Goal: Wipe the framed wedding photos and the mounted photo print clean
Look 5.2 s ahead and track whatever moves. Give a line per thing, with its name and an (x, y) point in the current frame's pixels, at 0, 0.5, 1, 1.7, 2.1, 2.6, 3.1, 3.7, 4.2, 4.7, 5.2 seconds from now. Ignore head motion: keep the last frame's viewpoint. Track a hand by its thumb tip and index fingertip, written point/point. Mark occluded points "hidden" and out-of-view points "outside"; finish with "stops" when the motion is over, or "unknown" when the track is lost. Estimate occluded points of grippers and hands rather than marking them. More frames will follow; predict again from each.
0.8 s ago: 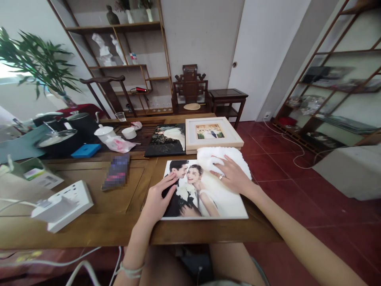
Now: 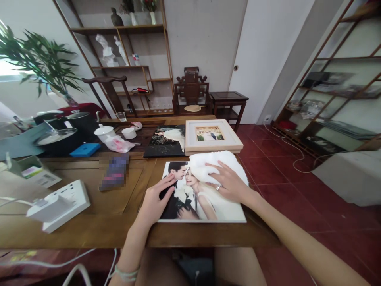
white fluffy cloth: (218, 168) (217, 163) (217, 162) (217, 163) (220, 204) (219, 178) (218, 181) (219, 181) (216, 177) (215, 176) (208, 206)
right hand: (209, 185)/(205, 181) (208, 177)/(204, 173) (207, 175)/(204, 172) (206, 175)/(202, 171) (222, 236)/(207, 228) (210, 195)/(206, 191) (211, 203)/(206, 199) (215, 203)/(208, 199) (209, 199)/(204, 194) (217, 202)/(206, 195) (210, 224)/(199, 216)

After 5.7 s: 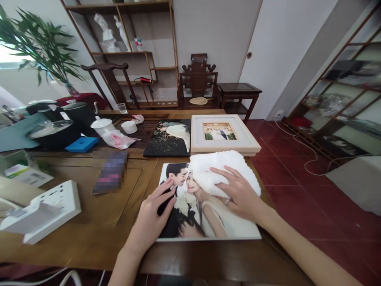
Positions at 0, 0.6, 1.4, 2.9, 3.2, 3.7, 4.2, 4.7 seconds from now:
white fluffy cloth: (224, 172) (218, 171) (228, 175) (223, 196) (218, 178) (230, 194) (231, 180) (221, 185)
left hand: (175, 198)/(180, 189) (174, 199)/(179, 192) (174, 199)/(179, 195) (175, 200)/(181, 188) (175, 201)/(181, 189) (175, 199)/(179, 194) (174, 197)/(180, 186) (168, 196)/(175, 178)
right hand: (222, 194)/(213, 193) (212, 192)/(205, 188) (216, 188)/(212, 182) (214, 220)/(203, 213) (207, 200)/(200, 196) (219, 221)/(210, 213) (225, 204)/(209, 197) (209, 210)/(196, 199)

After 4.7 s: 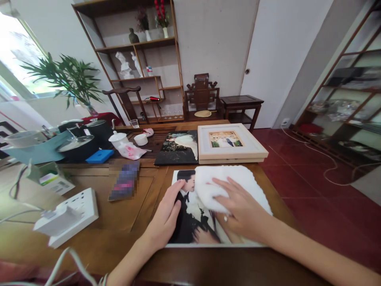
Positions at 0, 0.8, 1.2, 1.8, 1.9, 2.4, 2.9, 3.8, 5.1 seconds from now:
white fluffy cloth: (232, 190) (247, 194) (191, 175) (250, 191) (250, 206) (246, 177) (242, 225) (241, 231) (241, 181)
left hand: (180, 200)/(186, 183) (191, 206)/(194, 192) (191, 205)/(195, 196) (191, 204)/(194, 193) (190, 203)/(194, 191) stops
right hand: (222, 215)/(207, 205) (237, 214)/(223, 206) (177, 180)/(175, 181) (243, 213)/(234, 207) (247, 236)/(231, 229) (237, 193)/(227, 185) (250, 268)/(223, 253) (239, 266)/(212, 251) (236, 200)/(220, 191)

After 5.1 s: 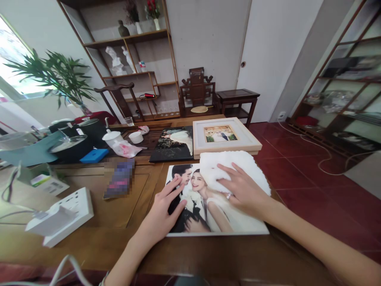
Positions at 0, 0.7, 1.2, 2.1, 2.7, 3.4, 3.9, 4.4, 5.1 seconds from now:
white fluffy cloth: (233, 174) (230, 175) (230, 231) (200, 218) (234, 219) (286, 235) (345, 189) (249, 201) (247, 198)
white mounted wedding photo print: (210, 196) (210, 196) (210, 196) (209, 198) (204, 214) (236, 179) (211, 203) (202, 205) (205, 200)
left hand: (184, 200)/(186, 184) (184, 201)/(187, 184) (181, 199)/(189, 185) (162, 187)/(165, 177) (137, 188)/(152, 176) (185, 196)/(188, 187) (170, 189)/(177, 188) (174, 187)/(174, 189) (179, 195)/(168, 188)
right hand: (229, 192)/(213, 185) (224, 197)/(211, 192) (224, 263)/(206, 254) (193, 265)/(180, 250) (208, 266)/(212, 252) (277, 188)/(280, 169) (311, 199)/(325, 191) (260, 226)/(243, 230) (248, 230)/(230, 226)

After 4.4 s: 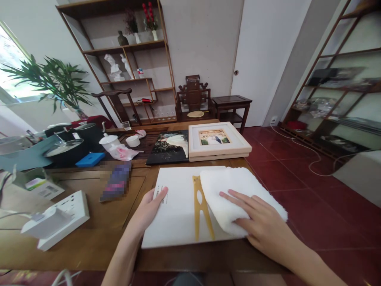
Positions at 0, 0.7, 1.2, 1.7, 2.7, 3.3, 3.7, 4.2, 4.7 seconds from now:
white fluffy cloth: (240, 199) (238, 196) (234, 184) (254, 222) (239, 199) (227, 218) (209, 185) (210, 196) (206, 223)
left hand: (170, 188)/(171, 190) (175, 196)/(164, 189) (170, 201)/(177, 186) (171, 202)/(177, 184) (172, 201)/(176, 184) (170, 198)/(175, 185) (168, 198)/(174, 185) (166, 196)/(170, 181) (169, 198)/(173, 184)
right hand: (249, 221)/(234, 226) (239, 226)/(223, 223) (236, 202)/(225, 202) (239, 245)/(227, 243) (241, 221)/(223, 220) (218, 252)/(209, 253) (195, 205)/(183, 199) (195, 223)/(185, 217) (206, 271)/(194, 269)

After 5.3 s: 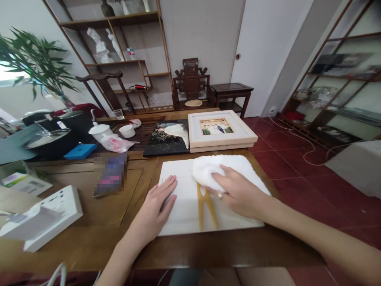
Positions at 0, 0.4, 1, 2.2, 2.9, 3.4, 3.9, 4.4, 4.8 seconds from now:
white fluffy cloth: (227, 176) (192, 165) (259, 219) (249, 198) (263, 230) (227, 172) (229, 197) (222, 198) (214, 182)
right hand: (217, 189)/(210, 189) (181, 173)/(178, 176) (256, 251)/(248, 256) (247, 222)/(231, 219) (260, 262)/(235, 258) (215, 189)/(204, 185) (219, 226)/(205, 215) (206, 236)/(198, 224) (202, 208)/(193, 202)

